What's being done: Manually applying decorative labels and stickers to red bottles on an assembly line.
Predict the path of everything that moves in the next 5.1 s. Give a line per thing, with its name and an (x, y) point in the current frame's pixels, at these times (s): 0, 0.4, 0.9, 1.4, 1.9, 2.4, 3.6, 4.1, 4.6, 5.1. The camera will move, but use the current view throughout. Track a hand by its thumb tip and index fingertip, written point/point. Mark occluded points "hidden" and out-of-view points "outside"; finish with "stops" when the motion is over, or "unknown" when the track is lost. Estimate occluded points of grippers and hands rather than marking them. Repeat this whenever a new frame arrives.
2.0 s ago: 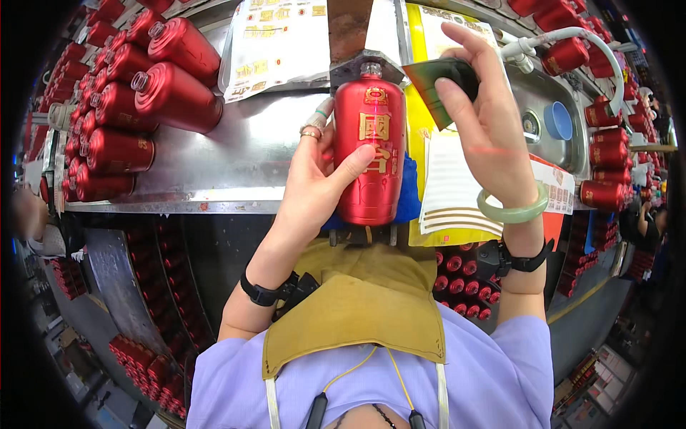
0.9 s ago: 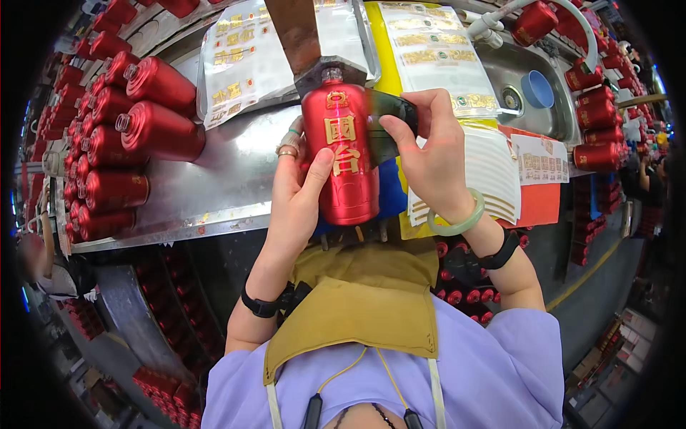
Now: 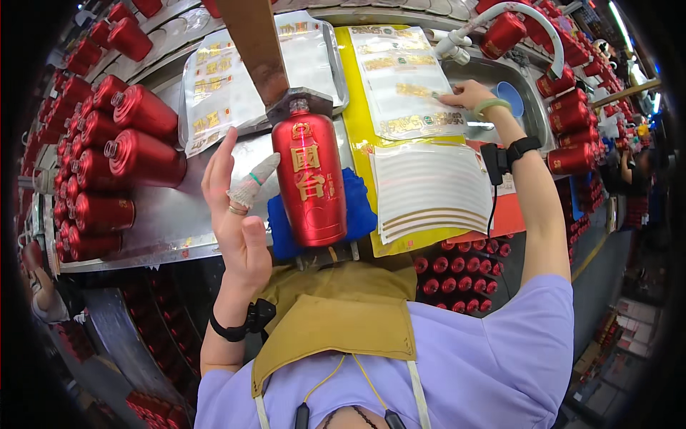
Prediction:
dark green squeegee card: (431, 82) (420, 104) (385, 201) (383, 196) (383, 195) (383, 197) (382, 192) (348, 217) (388, 198) (364, 214)
gold decal strip with green seal: (429, 93) (366, 155) (317, 225) (319, 216) (319, 215) (319, 217) (319, 215) (307, 212) (320, 212) (324, 213)
left hand: (251, 221)/(231, 141) (243, 161)/(286, 102) (292, 216)/(283, 195) (293, 208)/(284, 192) (295, 208)/(284, 190) (295, 209)/(285, 190) (333, 236)/(286, 185) (313, 226)/(272, 170) (321, 229)/(271, 173) (313, 205)/(283, 159)
right hand: (443, 99)/(454, 95) (383, 117)/(396, 118) (349, 212)/(360, 206) (347, 202)/(356, 198) (348, 202)/(357, 199) (348, 202)/(355, 199) (346, 201)/(361, 198) (360, 199)/(358, 186) (390, 182)/(387, 169) (368, 198)/(362, 183)

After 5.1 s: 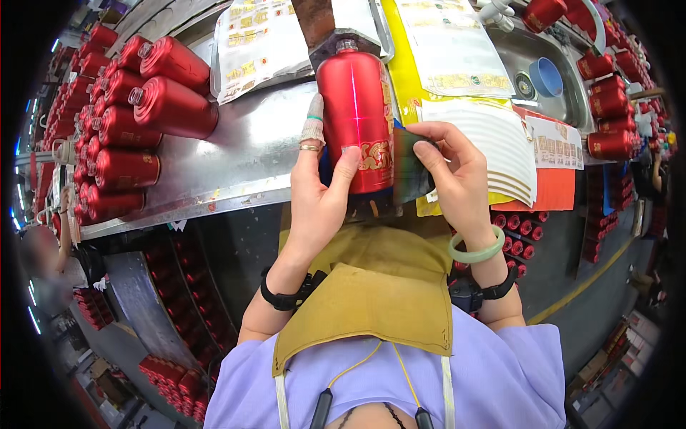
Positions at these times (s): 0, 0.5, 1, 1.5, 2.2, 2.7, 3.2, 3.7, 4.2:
dark green squeegee card: (412, 164) (389, 184) (394, 184) (393, 185) (392, 165) (388, 151) (383, 135) (378, 119) (412, 157)
left hand: (357, 151)/(326, 103) (266, 160)/(319, 107) (353, 178)/(320, 114) (287, 175)/(317, 111) (370, 187)/(316, 117) (385, 167)/(325, 115) (383, 165)/(325, 117) (364, 155)/(324, 114) (347, 148)/(323, 112)
right hand: (416, 147)/(410, 131) (388, 165)/(382, 148) (394, 162)/(385, 150) (391, 159)/(384, 147) (384, 148)/(377, 141) (378, 125)/(367, 120) (368, 135)/(361, 128) (366, 96)/(352, 95) (413, 140)/(403, 134)

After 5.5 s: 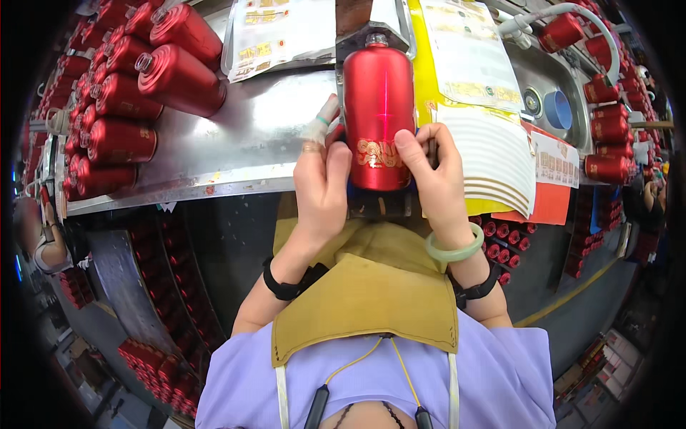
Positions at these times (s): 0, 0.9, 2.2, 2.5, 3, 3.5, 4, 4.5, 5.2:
left hand: (364, 149)/(336, 99) (373, 180)/(338, 102) (356, 150)/(341, 98) (362, 158)/(340, 98) (359, 154)/(342, 101) (359, 178)/(367, 165) (380, 182)/(399, 162) (377, 176)/(343, 121) (381, 180)/(370, 138)
right hand: (396, 137)/(416, 148) (407, 146)/(412, 151) (401, 154)/(413, 151) (395, 160)/(412, 150) (397, 155)/(410, 150) (414, 136)/(403, 149) (419, 135)/(405, 152) (374, 149)/(408, 149) (400, 134)/(408, 147)

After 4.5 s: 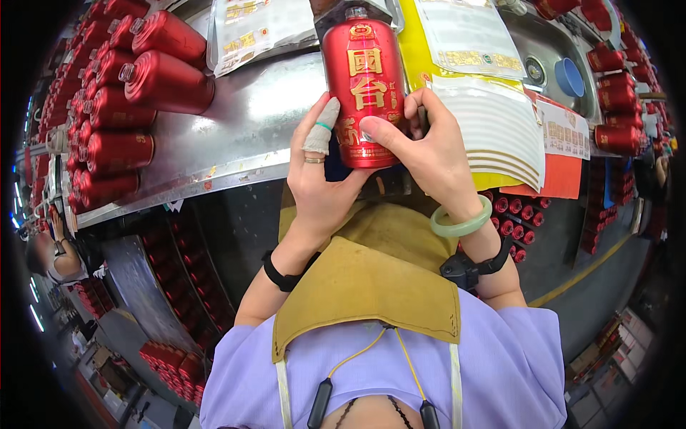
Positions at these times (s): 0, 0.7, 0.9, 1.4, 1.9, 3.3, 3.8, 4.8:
dark green squeegee card: (422, 120) (431, 118) (433, 130) (446, 122) (424, 151) (442, 147) (430, 141) (415, 138)
left hand: (373, 155)/(330, 101) (378, 159)/(358, 114) (375, 158)/(369, 123) (362, 159)/(344, 116) (360, 161)/(332, 121) (365, 162)/(336, 115) (373, 123)/(333, 73) (367, 132)/(312, 76)
right hand: (365, 127)/(403, 123) (391, 107)/(403, 122) (413, 89)/(401, 115) (412, 109)/(420, 120) (428, 133)/(433, 122) (408, 129)/(433, 123) (404, 124)/(428, 120) (425, 120)/(426, 109)

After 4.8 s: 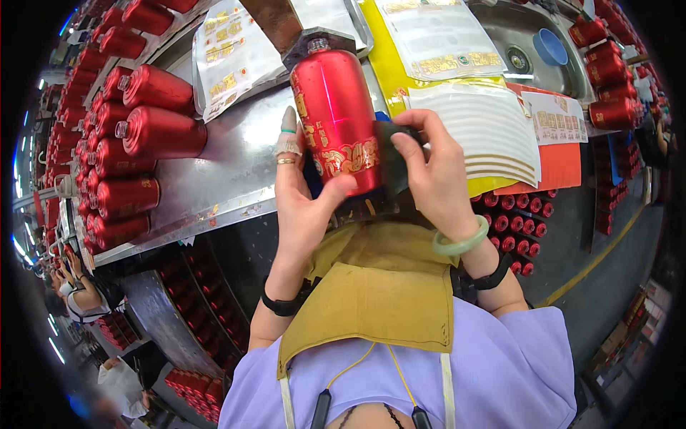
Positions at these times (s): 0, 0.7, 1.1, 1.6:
dark green squeegee card: (394, 157) (408, 141) stops
left hand: (345, 160)/(289, 112) (357, 180)/(291, 117) (347, 179)/(345, 143) (341, 186)/(338, 175)
right hand: (402, 138)/(402, 126) (412, 121)/(412, 113) (417, 118)/(416, 106) (420, 119)/(416, 108)

